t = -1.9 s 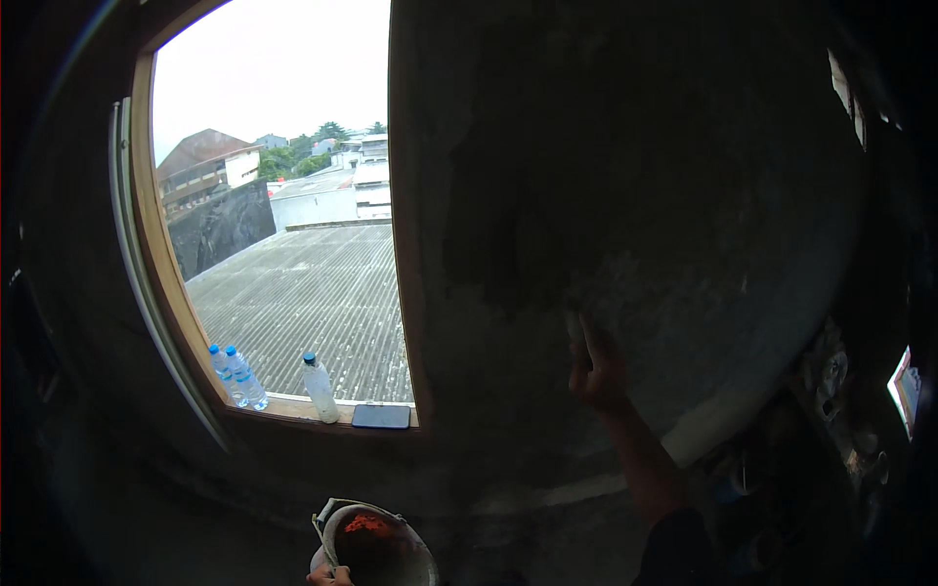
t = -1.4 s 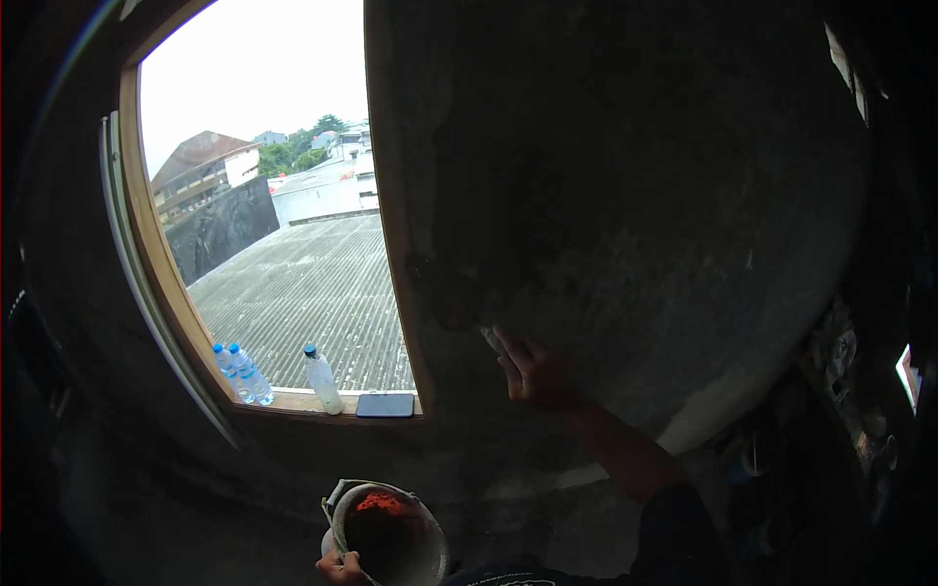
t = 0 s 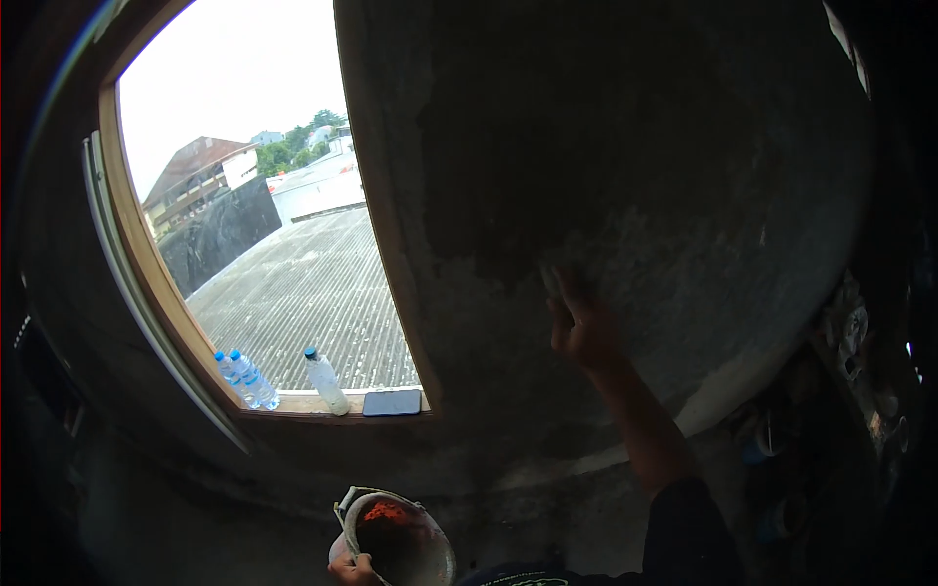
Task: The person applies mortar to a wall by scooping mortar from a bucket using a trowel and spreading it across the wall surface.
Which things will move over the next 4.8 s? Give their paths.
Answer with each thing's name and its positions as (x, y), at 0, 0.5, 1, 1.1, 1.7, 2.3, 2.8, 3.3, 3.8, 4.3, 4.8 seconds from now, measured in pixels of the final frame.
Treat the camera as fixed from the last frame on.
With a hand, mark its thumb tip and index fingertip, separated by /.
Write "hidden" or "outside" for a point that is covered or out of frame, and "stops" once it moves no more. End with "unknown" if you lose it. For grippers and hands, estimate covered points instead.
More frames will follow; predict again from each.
mortar-stained orange bucket: (397, 542) (410, 523) (473, 504) (478, 499) (475, 469) (449, 475) (438, 470) (433, 483) (432, 491) (438, 492) (426, 497)
pointed masonry trowel: (545, 264) (532, 507) (553, 487) (552, 487) (480, 477) (461, 503) (432, 476) (447, 502) (500, 479) (517, 304) (471, 209)
left hand: (361, 559)/(362, 567) (384, 542)/(385, 555) (436, 513)/(435, 527) (441, 509)/(439, 523) (445, 508)/(437, 520) (418, 506)/(404, 517) (404, 489)/(399, 503) (406, 503)/(402, 515) (395, 506)/(389, 520) (395, 504)/(391, 518) (385, 512)/(383, 524)
right hand: (556, 306)/(558, 271) (544, 517)/(543, 510) (576, 489)/(570, 499) (582, 493)/(576, 495) (509, 502)/(490, 487) (489, 510)/(474, 501) (477, 498)/(459, 479) (486, 491)/(476, 492) (551, 476)/(533, 491) (561, 371)/(535, 351) (500, 266)/(498, 228)

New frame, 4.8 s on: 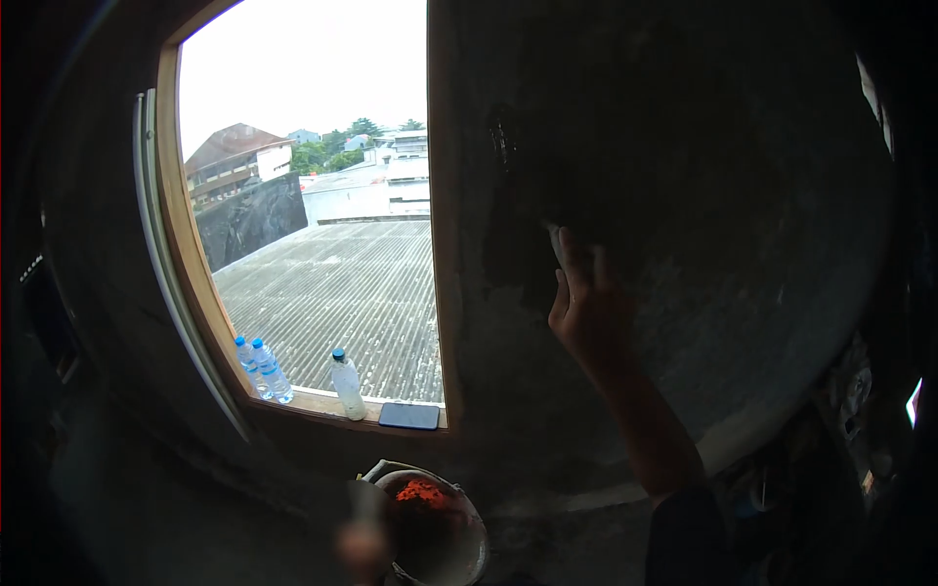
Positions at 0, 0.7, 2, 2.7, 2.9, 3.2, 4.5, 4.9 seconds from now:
mortar-stained orange bucket: (428, 527) (416, 530) (402, 541) (463, 524) (487, 516) (498, 508) (442, 506) (431, 474)
pointed masonry trowel: (539, 209) (548, 267) (542, 409) (559, 520) (550, 527) (523, 510) (435, 532) (457, 496)
left hand: (378, 536)/(374, 550) (367, 540)/(361, 552) (360, 549)/(356, 559) (420, 538)/(413, 549) (447, 537)/(440, 550) (462, 534)/(458, 537) (411, 504)/(397, 507) (371, 466)/(374, 474)
right hand: (563, 278)/(567, 234) (574, 332)/(574, 289) (545, 452)/(551, 424) (590, 538)/(586, 536) (593, 527)/(583, 518) (545, 513)/(545, 507) (464, 530)/(457, 536) (513, 520)/(486, 525)

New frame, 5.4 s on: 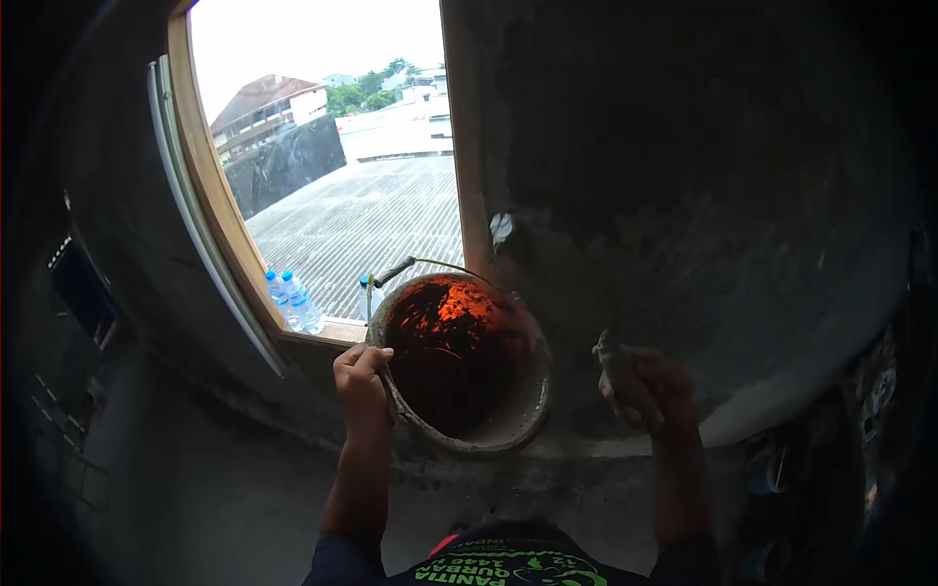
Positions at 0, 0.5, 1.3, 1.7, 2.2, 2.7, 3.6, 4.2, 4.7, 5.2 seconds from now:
pointed masonry trowel: (569, 311) (617, 149) (592, 175) (585, 254) (572, 169) (600, 285) (605, 179) (598, 329) (559, 389) (552, 446)
left hand: (383, 350)/(380, 368) (367, 337)/(374, 348) (364, 320)/(371, 328) (369, 320)/(378, 323) (367, 321)/(370, 333) (364, 323)/(367, 334) (367, 332)/(363, 345) (371, 331)/(366, 343) (376, 329)/(383, 338) (381, 331)/(391, 335)
right hand: (647, 364)/(601, 354) (680, 250)/(640, 235) (624, 261)/(622, 202) (605, 332)/(599, 285) (598, 249)/(598, 191) (623, 356)/(622, 311) (616, 251)/(618, 203) (607, 386)/(610, 351) (618, 437)/(601, 423) (595, 468)/(578, 479)

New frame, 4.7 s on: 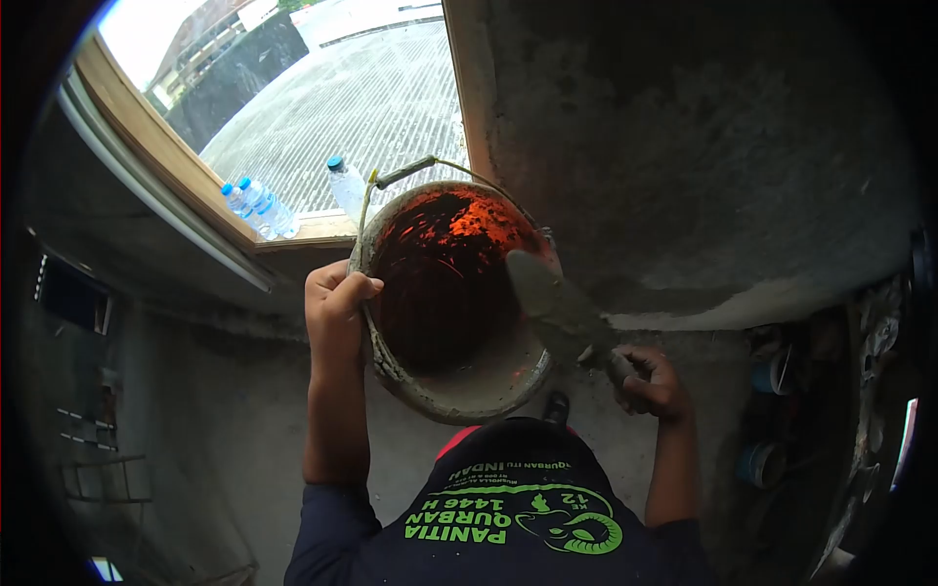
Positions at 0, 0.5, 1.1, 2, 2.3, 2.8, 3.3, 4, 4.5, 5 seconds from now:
mortar-stained orange bucket: (457, 300) (458, 301) (465, 296) (460, 300) (458, 298) (420, 284) (419, 301) (412, 291) (402, 310) (397, 316)
pointed masonry trowel: (569, 322) (554, 362) (609, 318) (551, 330) (527, 340) (595, 351) (531, 356) (553, 282) outside (577, 14)
left hand: (368, 280)/(377, 290) (374, 283)/(386, 286) (372, 282)/(383, 272) (373, 272)/(387, 268) (376, 264)/(389, 262) (320, 260)/(323, 246) (357, 263)/(369, 264) (345, 283)/(345, 302) (352, 310)/(347, 327) (349, 318)/(345, 333)
right hand: (626, 384)/(609, 362) (596, 391)/(578, 395) (622, 378)/(618, 363) (593, 388)/(611, 355) (583, 397)/(583, 372) (609, 403)/(622, 379) (617, 372)/(596, 344) (620, 327)/(581, 331) (604, 19)/outside (620, 70)/(615, 14)

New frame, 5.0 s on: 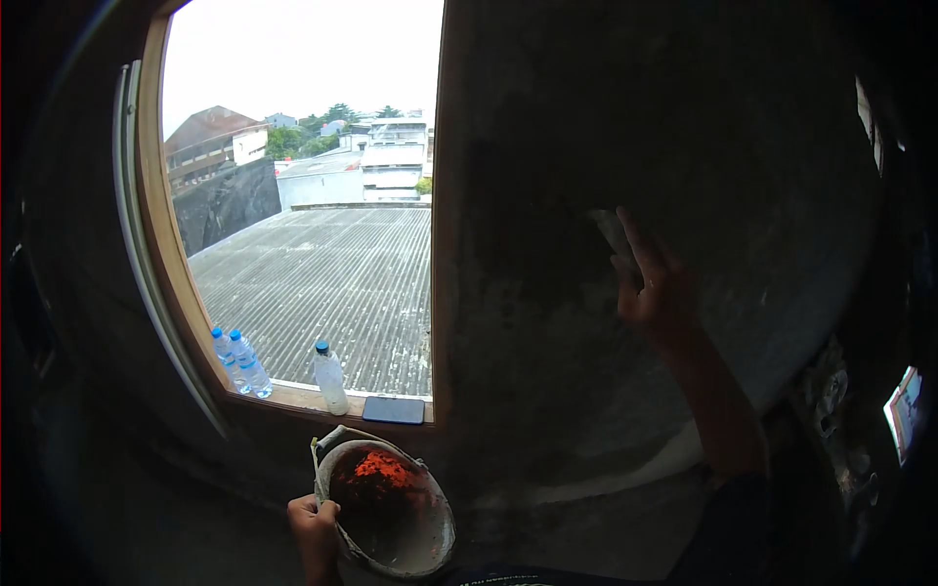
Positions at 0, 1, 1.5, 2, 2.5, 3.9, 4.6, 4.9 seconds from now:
mortar-stained orange bucket: (387, 507) (394, 503) (395, 503) (392, 500) (394, 502) (416, 488) (435, 475) (449, 472)
pointed masonry trowel: (589, 208) (529, 289) (502, 258) (514, 400) (506, 335) (533, 510) (451, 475) (449, 496)
left hand: (331, 507)/(328, 522) (344, 508)/(339, 521) (348, 507)/(342, 519) (346, 504)/(342, 515) (344, 511)/(343, 523) (370, 494)/(363, 508) (416, 495)/(409, 510) (418, 492)/(413, 501)
right hand: (620, 259)/(623, 208) (560, 335)/(555, 296) (514, 312)/(527, 275) (521, 435)/(531, 412) (516, 373)/(522, 348) (545, 533)/(553, 533) (478, 484)/(464, 468) (489, 497)/(495, 494)

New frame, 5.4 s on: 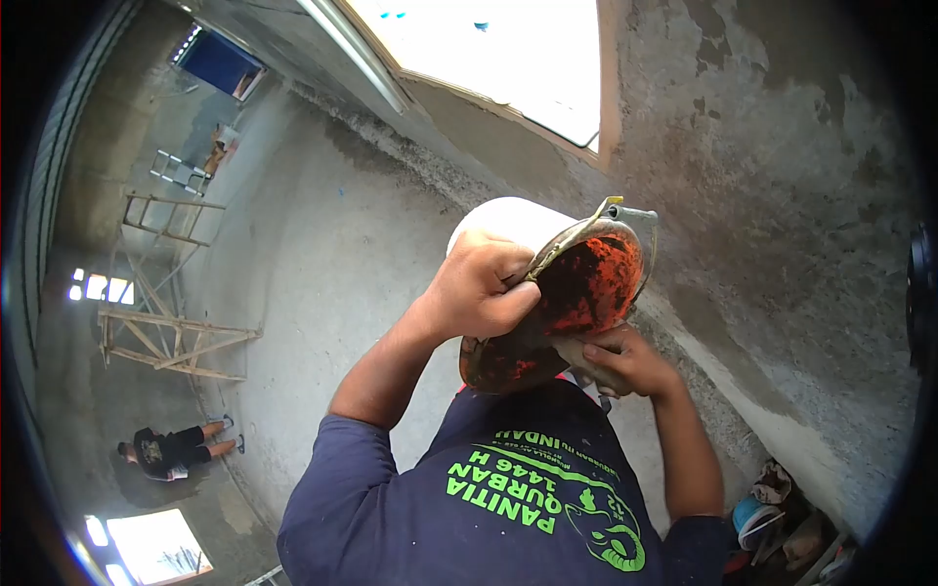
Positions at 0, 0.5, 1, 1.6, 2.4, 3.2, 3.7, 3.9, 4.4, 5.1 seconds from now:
mortar-stained orange bucket: (551, 293) (506, 207) (500, 206) (511, 200) (513, 201) (516, 206) (512, 206) (517, 205) (527, 205) (546, 218)
pointed masonry trowel: (564, 346) (583, 252) (776, 115) (839, 69) hidden (794, 115) (804, 163) (779, 170) (797, 222) (777, 167)
left hand: (519, 283)/(505, 282) (426, 183)/(421, 209) (437, 188)/(417, 209) (449, 178)/(431, 196) (448, 178)/(427, 195) (443, 186)/(437, 197) (449, 186)/(438, 202) (450, 184)/(438, 200) (464, 182)/(448, 197) (479, 205)/(477, 217)
right hand: (583, 357)/(572, 357) (640, 320)/(607, 330) (778, 274)/(733, 206) (821, 134)/(859, 123) unknown

